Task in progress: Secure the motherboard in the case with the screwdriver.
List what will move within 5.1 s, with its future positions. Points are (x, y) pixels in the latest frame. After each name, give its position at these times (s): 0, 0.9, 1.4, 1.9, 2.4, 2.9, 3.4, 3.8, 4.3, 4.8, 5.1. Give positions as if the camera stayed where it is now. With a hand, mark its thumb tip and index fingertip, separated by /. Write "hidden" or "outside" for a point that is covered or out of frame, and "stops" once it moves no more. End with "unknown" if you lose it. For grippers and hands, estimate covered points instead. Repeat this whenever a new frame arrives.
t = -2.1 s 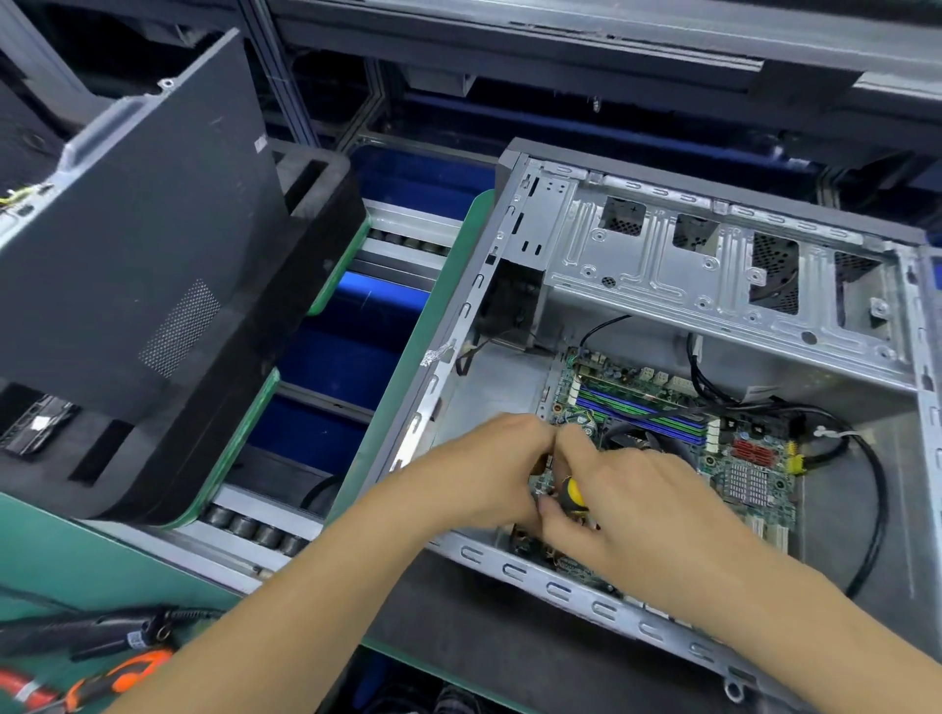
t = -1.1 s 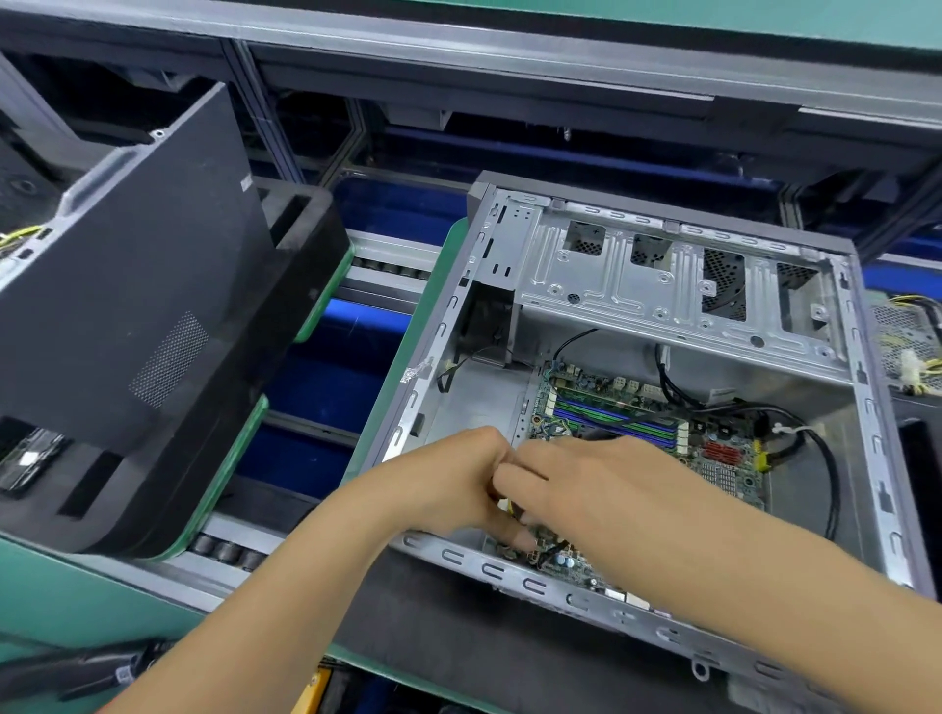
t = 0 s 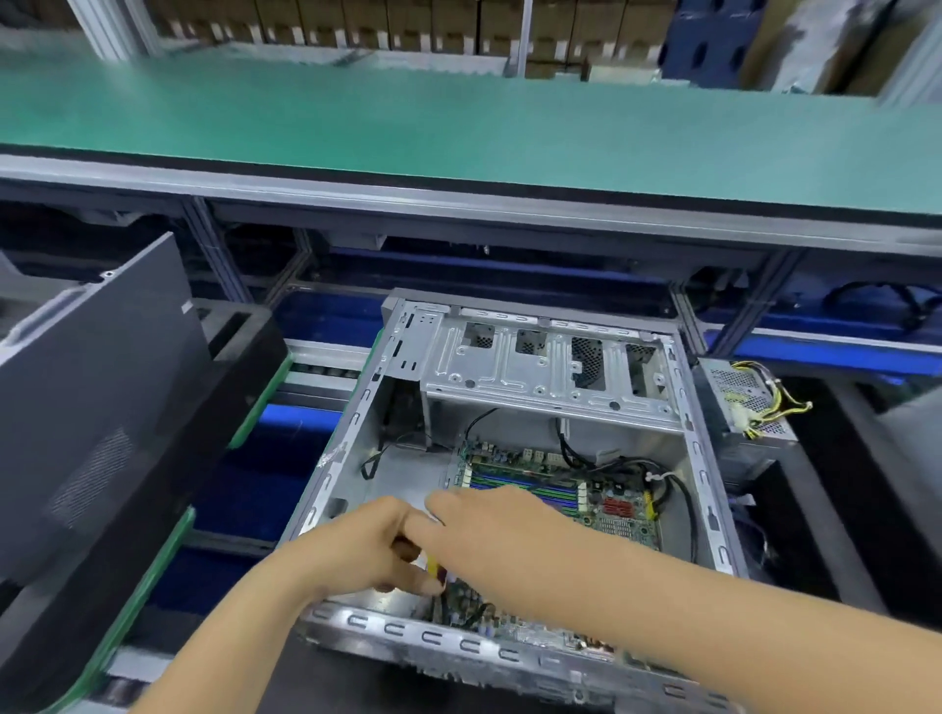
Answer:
yellow and black screwdriver: (433, 565) (459, 554) (440, 558) (413, 482) (88, 657) outside outside outside hidden hidden hidden
long orange and black screwdriver: outside outside outside outside outside outside outside outside (514, 422) (614, 379) (598, 375)
left hand: (436, 588)/(419, 581) (454, 594)/(442, 582) (441, 587)/(410, 584) (428, 509)/(417, 536) (42, 713)/(17, 704) outside outside outside (268, 345)/(270, 340) (327, 330)/(342, 328) (317, 340)/(328, 336)
right hand: (476, 546)/(426, 521) (437, 521)/(479, 518) (435, 532)/(431, 525) (356, 446)/(411, 445) (7, 697)/(97, 672) outside outside outside (522, 444)/(510, 419) (639, 382)/(627, 362) (619, 378)/(605, 358)

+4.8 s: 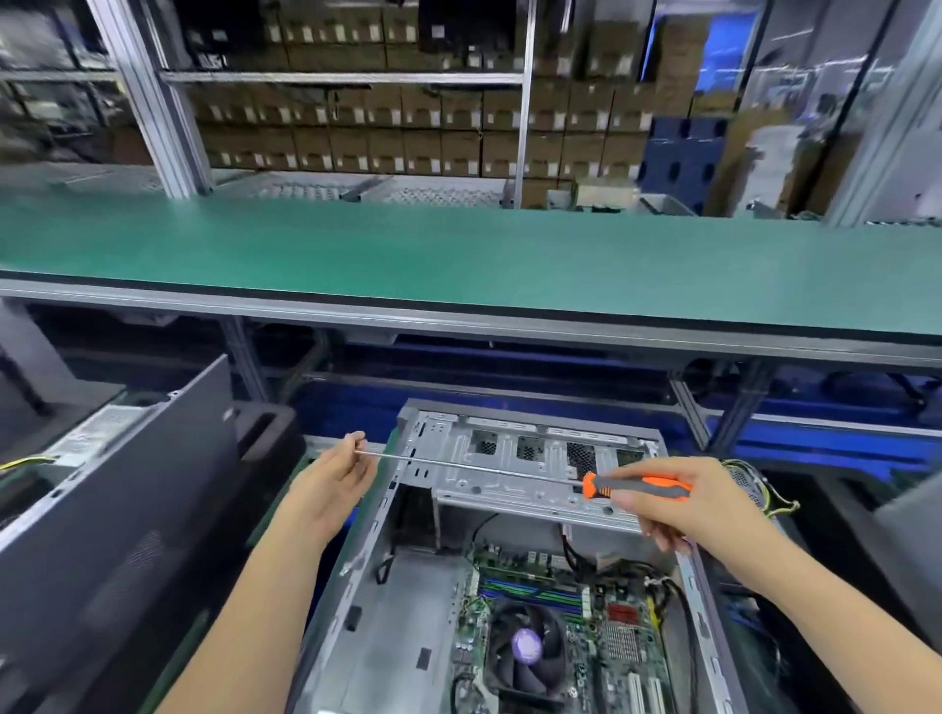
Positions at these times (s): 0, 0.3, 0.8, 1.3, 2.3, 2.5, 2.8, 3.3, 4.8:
long orange and black screwdriver: (601, 486) (582, 483) (613, 492) (613, 475) (634, 355) (620, 307) (595, 275) (596, 270) (547, 315)
left hand: (351, 440)/(364, 438) (343, 449)/(352, 445) (361, 445)/(370, 445) (356, 431)/(368, 428) (416, 426)/(431, 423) (454, 434)/(468, 430) (483, 436)/(494, 432) (485, 435)/(496, 427) (441, 526)/(453, 518)
right hand: (614, 494)/(604, 477) (596, 492)/(584, 473) (626, 498)/(616, 484) (627, 479)/(618, 469) (660, 327)/(665, 327) (635, 257)/(638, 280) (594, 216)/(607, 238) (592, 209)/(605, 231) (538, 266)/(558, 284)

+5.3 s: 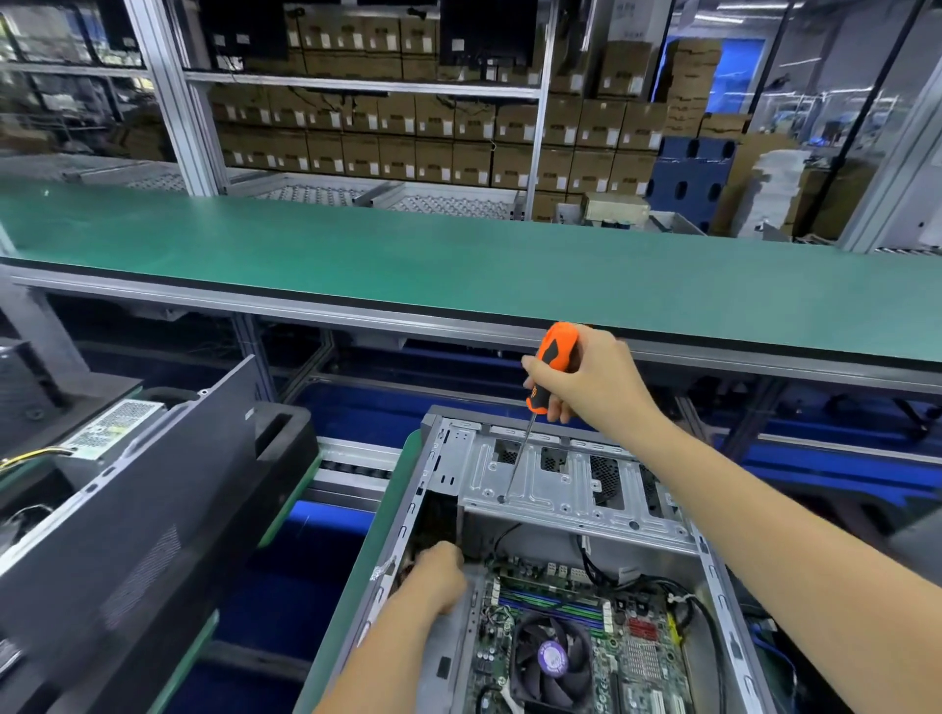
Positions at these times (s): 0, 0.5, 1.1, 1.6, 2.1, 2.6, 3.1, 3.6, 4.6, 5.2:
long orange and black screwdriver: (540, 396) (525, 403) (523, 406) (520, 410) (518, 414) (518, 416) (515, 424) (512, 421) (507, 410) (511, 412)
left hand: (448, 587)/(454, 562) (467, 599)/(487, 558) (498, 589)/(495, 547) (501, 594)/(510, 561) (503, 594)/(509, 559) (501, 596)/(510, 561) (489, 560)/(497, 548) (507, 467)/(506, 471) (506, 454)/(512, 453) (512, 450)/(506, 451)
right hand: (526, 359)/(548, 373) (511, 368)/(535, 379) (509, 371)/(531, 382) (505, 374)/(524, 384) (501, 379)/(520, 387) (500, 380)/(522, 389) (491, 387)/(519, 388) (483, 377)/(509, 385) (508, 384)/(496, 369) (473, 369)/(533, 356)

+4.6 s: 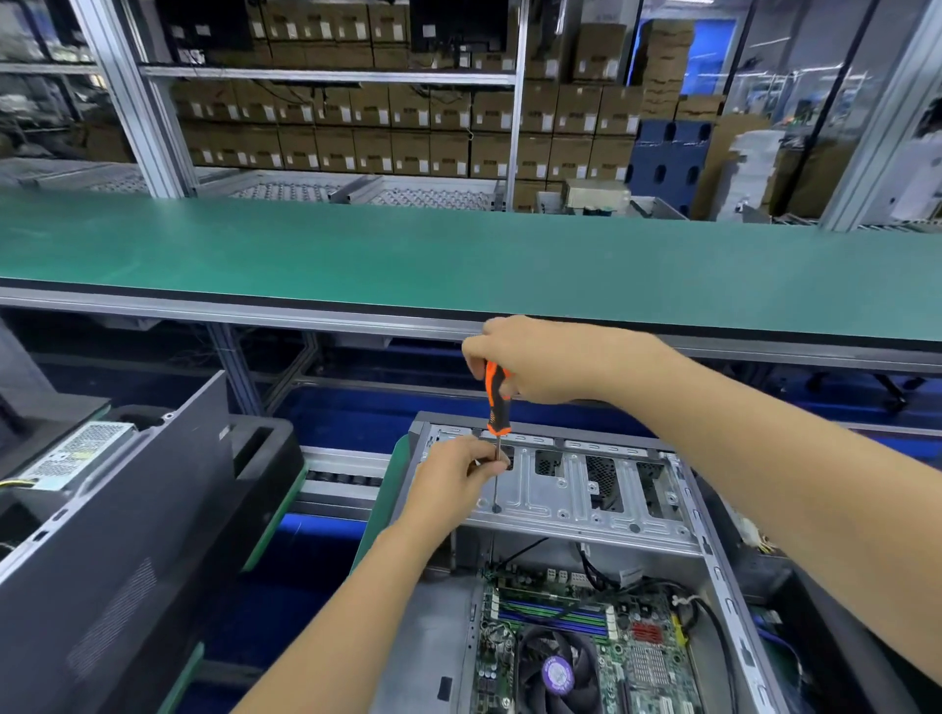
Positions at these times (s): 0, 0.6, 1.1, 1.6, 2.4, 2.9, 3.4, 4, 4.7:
long orange and black screwdriver: (499, 417) (503, 420) (503, 421) (499, 420) (513, 423) (504, 402) (524, 389) outside outside
left hand: (500, 462)/(506, 460) (506, 458)/(500, 459) (509, 458)/(517, 452) (499, 450)/(508, 453) (511, 453)/(515, 460) (509, 435)/(507, 439) (469, 409)/(485, 408) outside outside
right hand: (499, 391)/(485, 375) (460, 377)/(524, 360) (488, 396)/(495, 377) (501, 391)/(496, 384) (473, 375)/(524, 364) (461, 344)/(513, 340) (519, 391)/(619, 358) outside outside

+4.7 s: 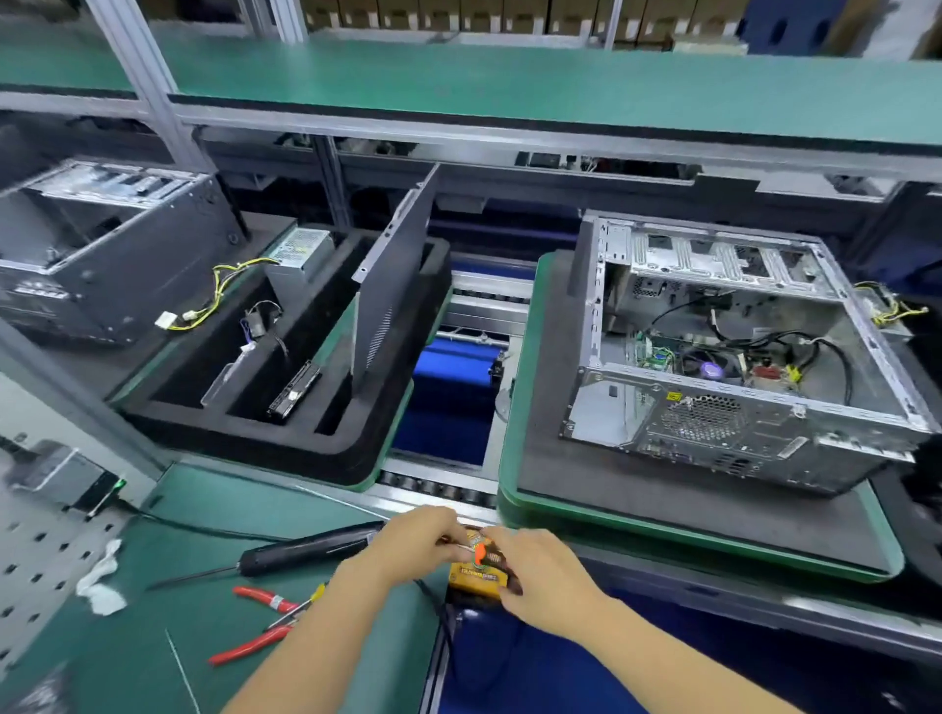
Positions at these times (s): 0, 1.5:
long orange and black screwdriver: (483, 554) (373, 589)
left hand: (472, 552)/(467, 551) (335, 595)/(343, 589)
right hand: (504, 584)/(490, 540) (394, 599)/(402, 586)

